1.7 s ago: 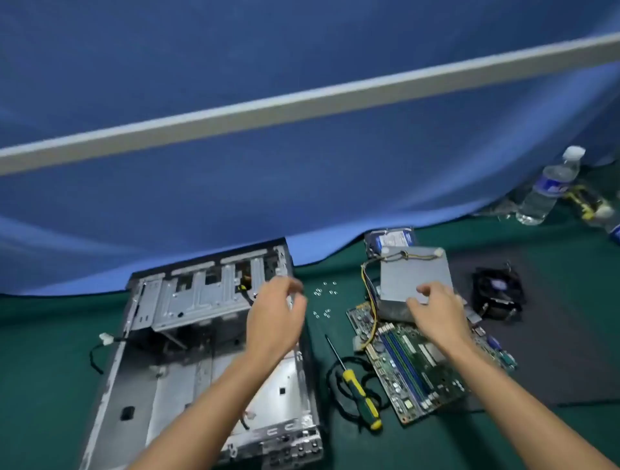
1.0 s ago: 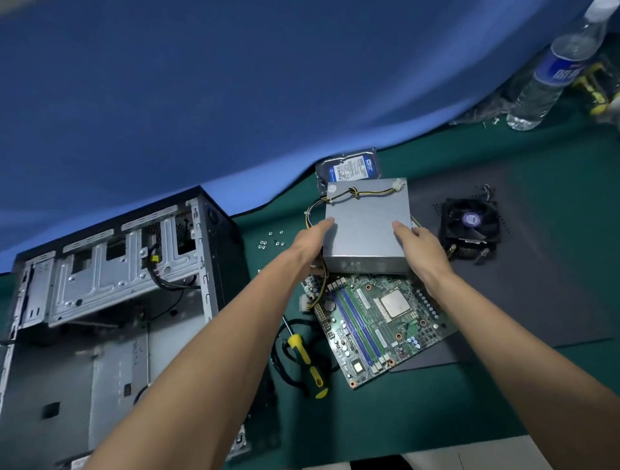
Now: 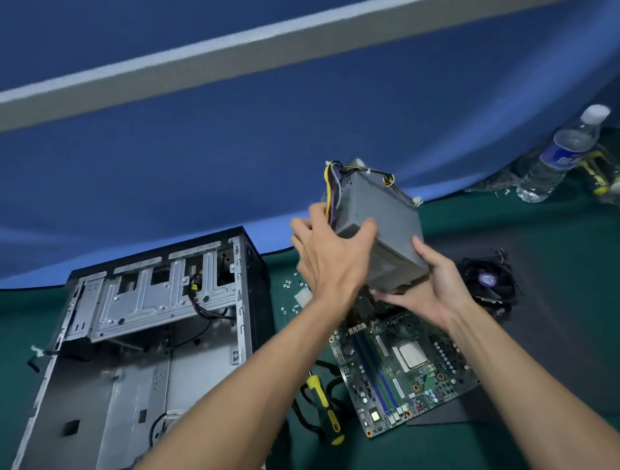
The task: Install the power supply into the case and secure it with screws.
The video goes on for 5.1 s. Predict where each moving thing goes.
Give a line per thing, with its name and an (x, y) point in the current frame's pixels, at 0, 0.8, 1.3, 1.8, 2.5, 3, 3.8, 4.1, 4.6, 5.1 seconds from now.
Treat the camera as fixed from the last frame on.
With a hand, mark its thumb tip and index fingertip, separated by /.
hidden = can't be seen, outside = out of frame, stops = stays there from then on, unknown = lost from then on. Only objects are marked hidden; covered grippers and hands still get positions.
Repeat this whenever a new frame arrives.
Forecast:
grey metal power supply: (380, 229) (161, 310) (31, 367) (39, 366) (61, 417) (77, 410) (81, 405) (79, 415) (86, 410) (86, 420)
left hand: (371, 220)/(335, 213) (107, 246)/(110, 277) outside outside/(4, 326) (73, 383)/(13, 353) (103, 376)/(63, 344) (114, 371)/(65, 350) (98, 360)/(79, 355) (58, 374)/(55, 406) (60, 371)/(61, 396)
right hand: (405, 241)/(385, 245) (206, 272)/(213, 291) (87, 330)/(100, 332) (124, 329)/(117, 349) (103, 358)/(116, 374) (126, 367)/(116, 380) (118, 357)/(115, 379) (109, 350)/(112, 380) (85, 363)/(110, 362) (73, 367)/(114, 359)

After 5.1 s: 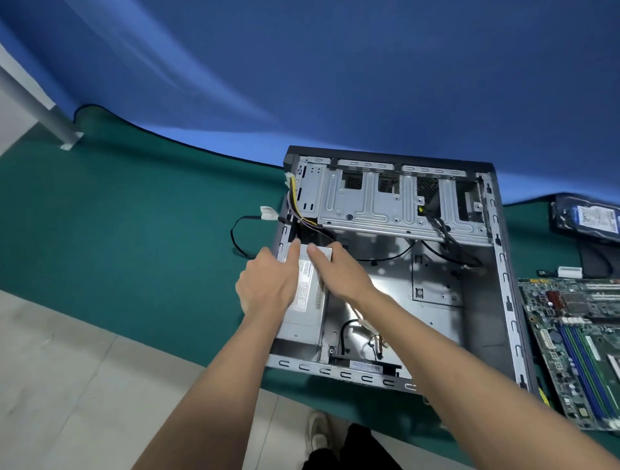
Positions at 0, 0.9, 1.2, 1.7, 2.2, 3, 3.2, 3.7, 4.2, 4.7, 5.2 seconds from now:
grey metal power supply: (304, 296) (302, 313) (305, 312) (301, 299) stops
green and yellow screwdriver: (542, 395) (542, 395) (542, 395) (542, 395) (542, 395) (542, 395) (542, 395) (542, 395) (524, 366) (506, 354) (536, 351)
small silver screw: hidden hidden hidden hidden hidden hidden (530, 213) (589, 223) hidden hidden hidden
left hand: (295, 241)/(274, 263) (284, 253)/(278, 266) (292, 257)/(278, 244) (469, 214)/(454, 230) (495, 205)/(504, 215) (490, 202)/(493, 211) (509, 192)/(495, 199) (581, 214)/(596, 249) (533, 328)/(541, 340) (470, 353)/(474, 369) (455, 345)/(466, 355)
right hand: (310, 242)/(322, 249) (306, 251)/(311, 262) (321, 280)/(323, 270) (510, 254)/(510, 269) (509, 240)/(516, 244) (491, 230)/(486, 231) (528, 211)/(531, 208) (583, 227)/(588, 227) (552, 350)/(552, 349) (516, 376)/(535, 366) (550, 361)/(551, 382)

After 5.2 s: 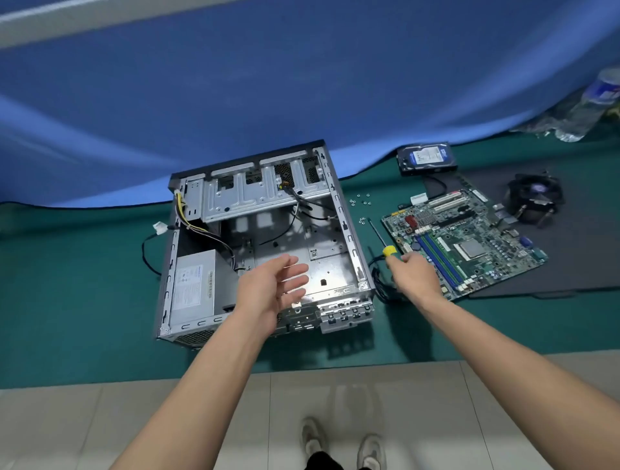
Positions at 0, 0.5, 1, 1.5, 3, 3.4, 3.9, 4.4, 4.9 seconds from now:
green and yellow screwdriver: (394, 258) (314, 280) (229, 355) (216, 401) (202, 402) (190, 406) (185, 408) (183, 408) (188, 404)
small silver screw: hidden (231, 243) (125, 331) (131, 373) (171, 342) (169, 340) (141, 370) (145, 361) (138, 364)
left hand: (289, 257)/(298, 261) (237, 251)/(249, 250) (128, 325)/(137, 321) (131, 365)/(142, 367) (175, 343)/(179, 346) (173, 345)/(177, 348) (177, 361)/(174, 367) (175, 371)/(176, 385) (175, 363)/(177, 375)
right hand: (387, 255)/(394, 270) (296, 291)/(308, 285) (158, 389)/(192, 387) (148, 434)/(165, 454) (159, 426)/(165, 431) (151, 430)/(141, 442) (125, 431)/(130, 444) (130, 427)/(130, 445) (138, 409)/(128, 436)

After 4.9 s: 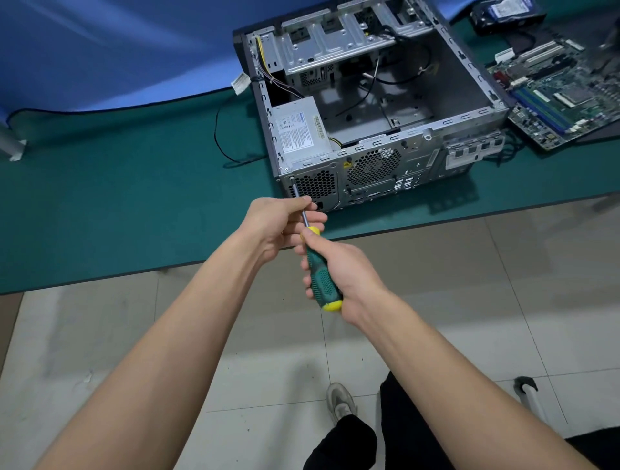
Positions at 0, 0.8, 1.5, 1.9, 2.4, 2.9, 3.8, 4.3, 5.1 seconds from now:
green and yellow screwdriver: (316, 250) (318, 246) (316, 248) (311, 247) (316, 243) (297, 251) (299, 252) (312, 242) (331, 238)
left hand: (311, 198)/(316, 209) (306, 189)/(311, 201) (301, 188)/(313, 203) (281, 152)/(305, 194) (280, 155)/(312, 192) (280, 157)/(315, 198) (281, 157)/(315, 205) (281, 157)/(313, 203) (282, 154)/(312, 197)
right hand: (299, 228)/(296, 251) (309, 224)/(290, 241) (300, 231)/(300, 253) (298, 230)/(293, 252) (299, 235)/(305, 261) (288, 230)/(268, 249) (295, 221)/(273, 250) (307, 211)/(290, 234) (321, 195)/(309, 234)

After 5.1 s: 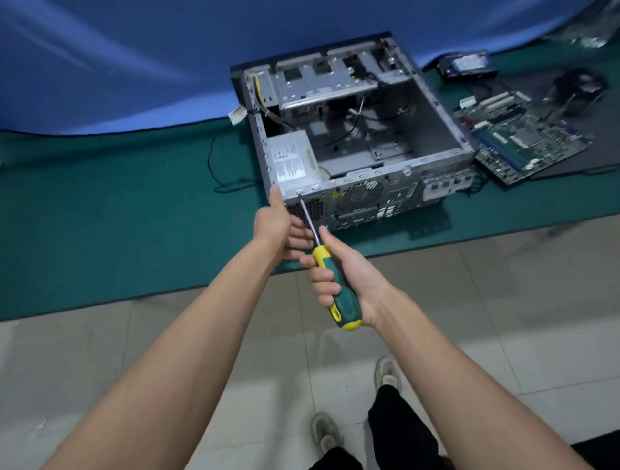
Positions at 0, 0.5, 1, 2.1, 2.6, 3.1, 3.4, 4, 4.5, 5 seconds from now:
green and yellow screwdriver: (326, 266) (481, 111) (476, 101) (405, 106) (407, 105) (459, 65) (507, 11) outside (456, 38) (435, 195)
small silver screw: hidden hidden hidden hidden hidden (439, 71) (483, 15) outside hidden hidden
left hand: (277, 186)/(304, 225) (399, 132)/(400, 139) (430, 69)/(433, 76) (427, 80)/(434, 77) (426, 80)/(431, 83) (432, 57)/(428, 71) (475, 1)/(485, 21) outside (365, 43)/(367, 53) (310, 166)/(324, 160)
right hand: (316, 225)/(306, 262) (447, 126)/(482, 125) (457, 109)/(467, 110) (405, 110)/(407, 113) (405, 110)/(407, 111) (439, 73)/(439, 73) (483, 23)/(479, 30) outside (425, 53)/(423, 62) (411, 201)/(413, 194)

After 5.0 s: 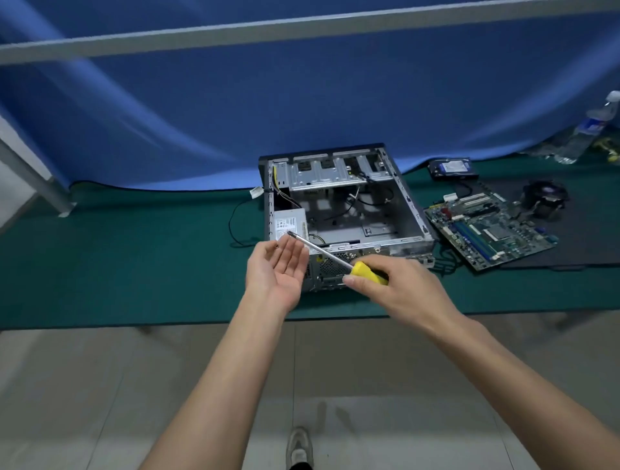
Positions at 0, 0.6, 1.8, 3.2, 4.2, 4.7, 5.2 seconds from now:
green and yellow screwdriver: (364, 272) (346, 312) (332, 343) (315, 339) stops
small silver screw: hidden (273, 278) (314, 297) (313, 291) stops
left hand: (285, 241)/(295, 238) (277, 276)/(290, 269) (316, 296)/(321, 297) (315, 311)/(318, 314) (315, 305)/(317, 311) (315, 302)/(316, 310) (323, 226)/(320, 228)
right hand: (343, 274)/(354, 270) (325, 314)/(351, 322) (323, 337)/(326, 343) (312, 326)/(302, 338) (315, 328)/(304, 340) (317, 326)/(302, 339) (310, 324)/(305, 339)

